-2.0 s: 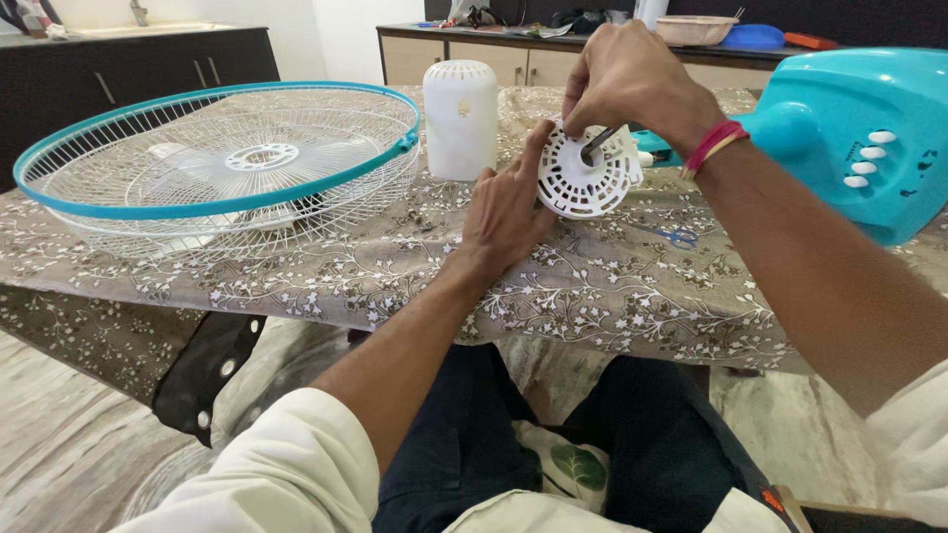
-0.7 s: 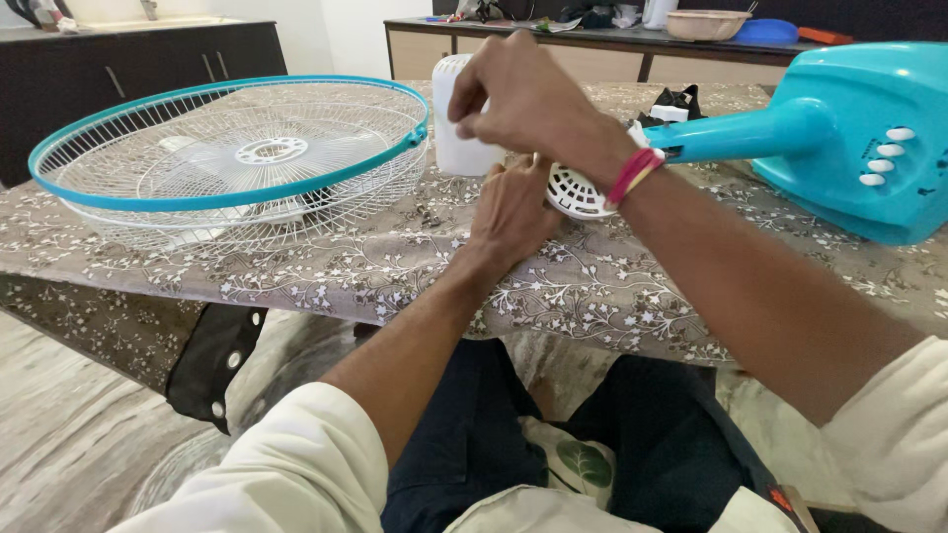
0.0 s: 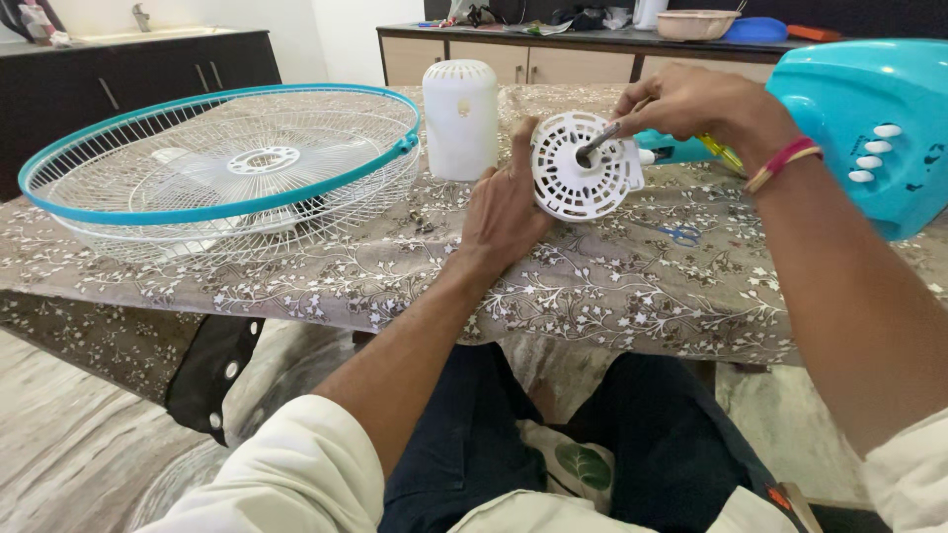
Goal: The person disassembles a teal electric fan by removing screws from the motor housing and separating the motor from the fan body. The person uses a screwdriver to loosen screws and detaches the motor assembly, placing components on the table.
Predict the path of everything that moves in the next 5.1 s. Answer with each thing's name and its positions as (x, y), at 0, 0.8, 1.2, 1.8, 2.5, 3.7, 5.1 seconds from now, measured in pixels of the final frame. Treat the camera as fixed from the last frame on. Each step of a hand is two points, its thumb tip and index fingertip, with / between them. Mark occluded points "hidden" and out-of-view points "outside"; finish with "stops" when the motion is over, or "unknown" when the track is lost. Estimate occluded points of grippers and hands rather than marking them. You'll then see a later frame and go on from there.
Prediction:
white round slotted motor cover: (584, 166) (586, 145) (606, 85) (470, 134) (445, 182) stops
grey metal fan motor: hidden (540, 175) (565, 166) (563, 186) (564, 184) (535, 183) (529, 181)
yellow screwdriver: (717, 150) (696, 207) (715, 194) hidden hidden (749, 231) hidden
left hand: (565, 195)/(525, 117) (572, 195)/(526, 122) (586, 200)/(519, 129) (565, 224)/(515, 149) (568, 224)/(519, 169) (501, 210)/(516, 148) (628, 193)/(622, 168)
right hand: (613, 136)/(622, 128) (635, 128)/(626, 137) (672, 77)/(662, 89) (493, 130)/(486, 114) (516, 148)/(506, 123) (742, 136)/(766, 145) (652, 162)/(644, 140)

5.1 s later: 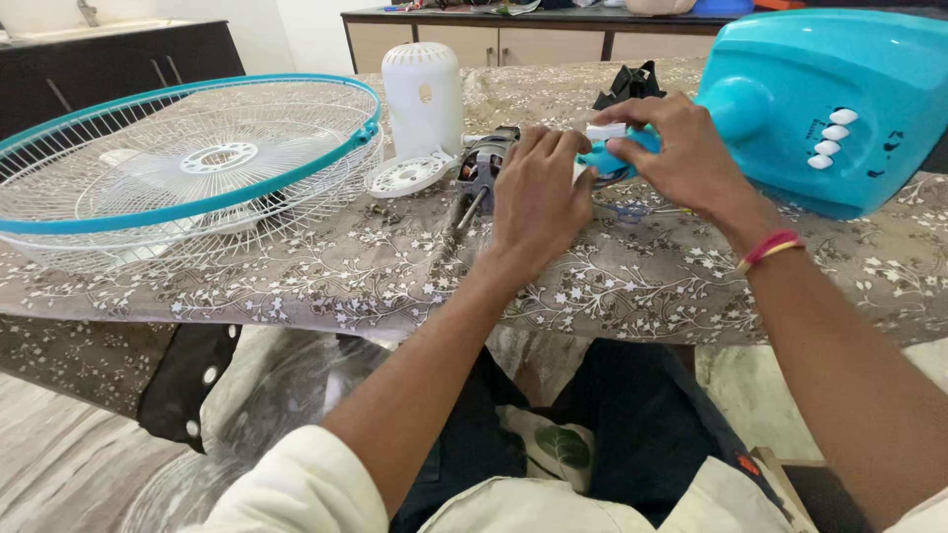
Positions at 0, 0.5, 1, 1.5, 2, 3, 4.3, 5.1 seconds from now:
bolt with white plastic knob: (606, 132) (603, 130) (610, 129) (610, 127) (599, 130) (610, 125) (605, 126) (563, 102)
left hand: (590, 175)/(583, 150) (582, 191)/(592, 147) (582, 192)/(596, 158) (586, 187)/(585, 150) (580, 196)/(609, 155) (563, 208)/(609, 156) (576, 190)/(597, 141) (545, 136)/(529, 114)
right hand: (613, 142)/(604, 121) (614, 109)/(622, 99) (624, 126)/(596, 121) (630, 129)/(590, 127) (609, 125)/(599, 112) (648, 104)/(635, 87) (621, 102)/(617, 97) (572, 107)/(571, 94)

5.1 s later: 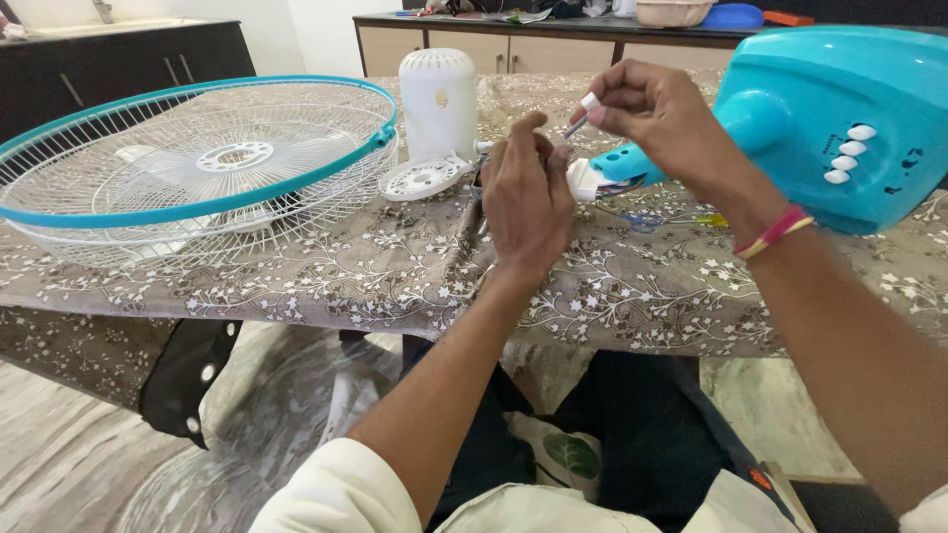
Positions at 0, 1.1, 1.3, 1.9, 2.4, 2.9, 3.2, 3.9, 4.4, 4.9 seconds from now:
grey metal fan motor: (483, 175) (483, 175) (483, 175) (483, 175) (525, 172) (529, 171) (527, 168) (547, 161) (549, 167) (540, 172)
teal fan base with neck: (798, 126) (798, 126) (798, 126) (798, 126) (798, 122) (812, 127) (816, 139) (799, 134) (766, 126) (775, 131)
bolt with white plastic knob: (584, 113) (409, 208) (413, 217) (431, 218) stops
left hand: (564, 145)/(549, 123) (381, 209)/(395, 199) (388, 221)/(398, 212) (400, 205)/(418, 193) (525, 206)/(483, 156) (539, 195)/(499, 144) (540, 205)/(493, 148) (554, 158)/(503, 119) (546, 169)/(514, 142) (484, 158)/(455, 136)
right hand: (592, 118)/(591, 105) (623, 162)/(621, 150) (624, 165)/(623, 155) (699, 150)/(705, 143) (730, 114)/(695, 151) (730, 113)/(716, 130) (723, 118)/(726, 128) (710, 121)/(713, 134) (674, 154)/(675, 166) (653, 196)/(646, 194)

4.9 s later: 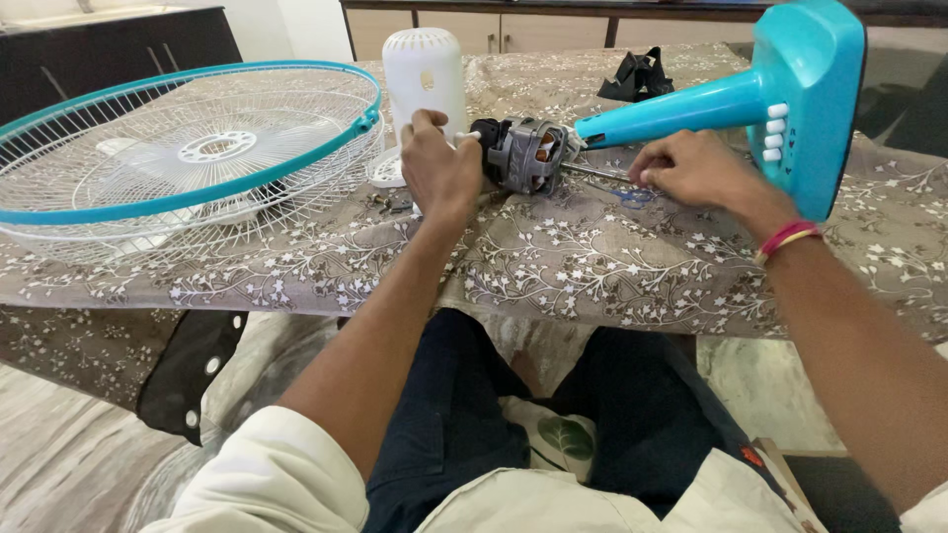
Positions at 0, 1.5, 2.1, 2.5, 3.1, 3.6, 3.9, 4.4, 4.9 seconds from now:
grey metal fan motor: (526, 155) (526, 156) (516, 163) (501, 170) (508, 165) (510, 153) (505, 151) stops
black gearbox cover with white pull knob: (480, 136) (480, 136) (480, 136) (480, 136) (480, 136) (479, 140) (445, 150) (415, 183) (408, 178)
left hand: (468, 142)/(438, 120) (467, 159)/(456, 155) (453, 179)/(441, 193) (382, 203)/(382, 213) (426, 178)/(412, 149) (468, 131)/(470, 120) (424, 142)/(431, 124) (399, 190)/(403, 171) (382, 170)/(405, 153)
right hand: (642, 177)/(636, 175) (591, 168)/(594, 160) (505, 138)/(507, 114) (468, 150)/(460, 140) (487, 160)/(473, 100) (494, 200)/(479, 124) (498, 189)/(483, 118) (497, 194)/(486, 120) (478, 198)/(465, 120)

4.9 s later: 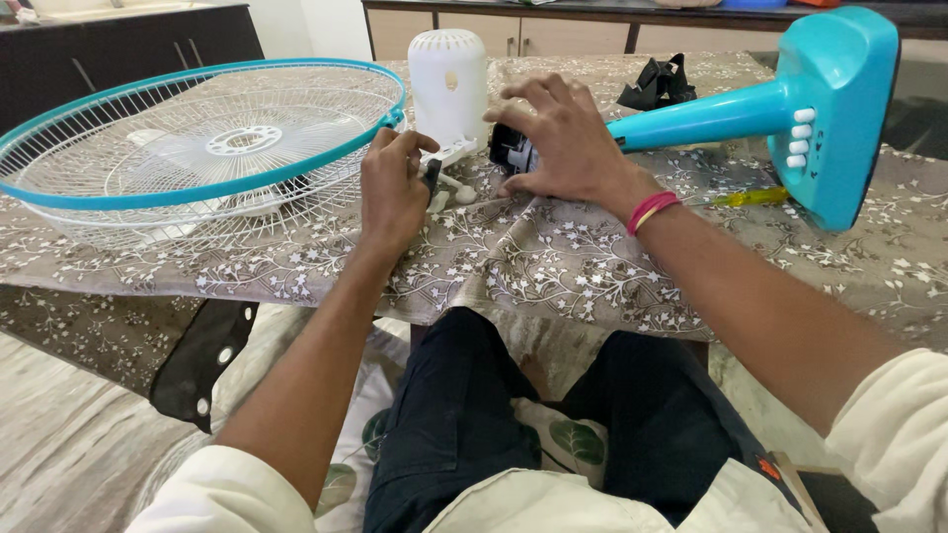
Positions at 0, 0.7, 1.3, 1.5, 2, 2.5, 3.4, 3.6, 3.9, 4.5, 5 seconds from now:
grey metal fan motor: (526, 152) (544, 159) (557, 151) (556, 148) (555, 141) (548, 117) (554, 115) (535, 120) (535, 120) (532, 121) (526, 107)
teal fan base with neck: (791, 111) (791, 111) (791, 111) (791, 111) (791, 111) (791, 111) (791, 111) (791, 111) (791, 111) (800, 106) (808, 88)
black gearbox cover with white pull knob: (432, 176) (441, 181) (452, 186) stops
small blue-handled scissors: (647, 203) (647, 203) (651, 206) (638, 207) (668, 186) (671, 179) (664, 190) (654, 184) (621, 189) (558, 199) (558, 199)
left hand: (408, 168)/(431, 152) (473, 173)/(472, 168) (574, 183)/(524, 128) (590, 186)/(524, 126) (558, 127)/(517, 95) (541, 93)/(519, 54) (554, 107)/(563, 93) (597, 145)/(589, 139) (591, 160)/(564, 144) (542, 168)/(523, 163) (499, 114)/(487, 117)
right hand: (502, 198)/(492, 121) (662, 140)/(648, 131) (669, 206)/(655, 197) (652, 221)/(658, 200) (668, 203)/(687, 190) (677, 199)/(678, 180) (683, 184)/(670, 180) (671, 180)/(658, 176) (607, 170)/(604, 162) (812, 96)/(868, 35) (847, 108)/(917, 28)

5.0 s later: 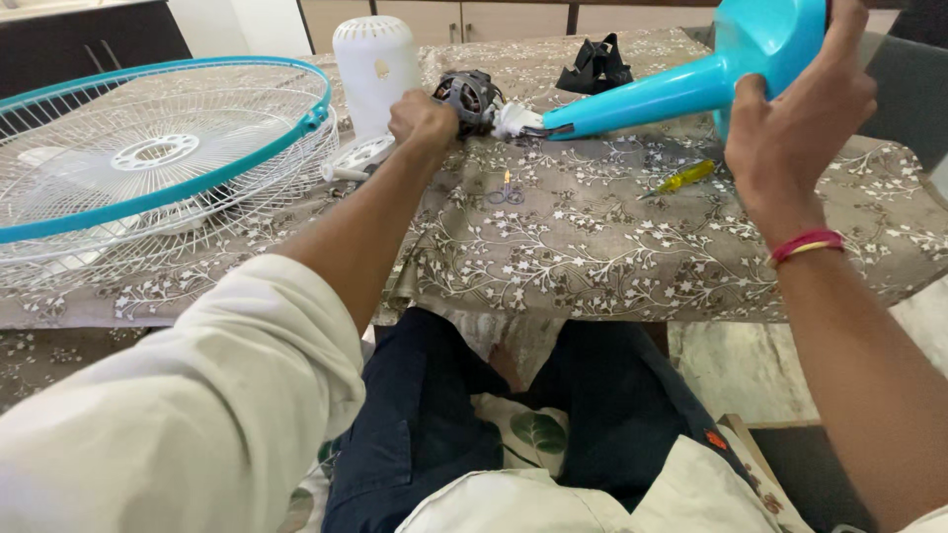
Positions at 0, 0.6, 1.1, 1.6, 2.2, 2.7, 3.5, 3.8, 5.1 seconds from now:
grey metal fan motor: (467, 101) (462, 104) (474, 105) (472, 104) (443, 107) stops
teal fan base with neck: (735, 71) (705, 73) (700, 70) (647, 103) (592, 120) (592, 124) (595, 123) (588, 128) (591, 132)
yellow screwdriver: (681, 179) (681, 179) (681, 179) (681, 179) (681, 179) (707, 188) hidden (555, 32) (496, 29)
left hand: (440, 109)/(429, 113) (420, 119)/(410, 116) (544, 138)/(541, 119) (550, 159)/(524, 85) (524, 161)/(470, 142) (493, 133)/(489, 141) (490, 130)/(441, 67) (500, 146)/(478, 61) (501, 156)/(474, 65)
right hand: (771, 90)/(827, 8) (750, 77)/(801, 2) (707, 47)/outside (514, 72)/outside (742, 112)/(728, 104) (723, 181)/(724, 174) (659, 35)/(673, 16) (554, 22)/(566, 13) (503, 39)/(534, 13)

